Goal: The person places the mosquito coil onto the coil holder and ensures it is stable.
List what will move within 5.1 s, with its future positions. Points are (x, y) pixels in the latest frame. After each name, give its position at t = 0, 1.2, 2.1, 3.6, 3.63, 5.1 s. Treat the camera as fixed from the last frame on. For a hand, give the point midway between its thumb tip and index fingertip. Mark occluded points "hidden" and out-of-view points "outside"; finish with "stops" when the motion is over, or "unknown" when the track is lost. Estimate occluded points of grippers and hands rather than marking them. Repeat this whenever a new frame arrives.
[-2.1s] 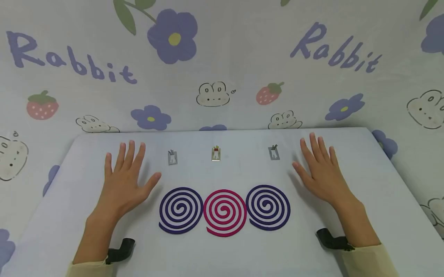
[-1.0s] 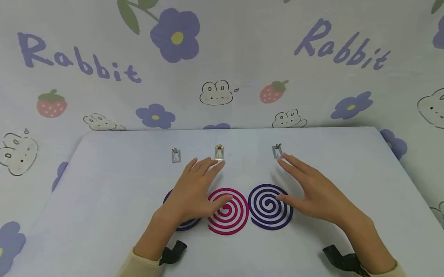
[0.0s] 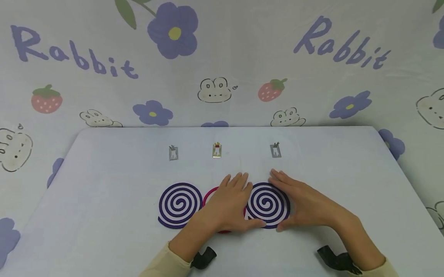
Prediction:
purple spiral mosquito coil: (268, 205) (269, 204) (269, 194) (271, 138) (272, 137) (278, 136)
left hand: (259, 196) (260, 198) (263, 190) (260, 134) (260, 133) (271, 127)
right hand: (270, 197) (271, 196) (273, 190) (277, 132) (278, 131) (285, 128)

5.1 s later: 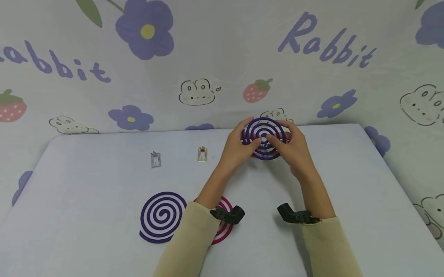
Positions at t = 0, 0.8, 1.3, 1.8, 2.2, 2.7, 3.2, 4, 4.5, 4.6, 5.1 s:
purple spiral mosquito coil: (265, 138) (266, 143) (265, 145) stops
right hand: (272, 130) (273, 134) (272, 137) stops

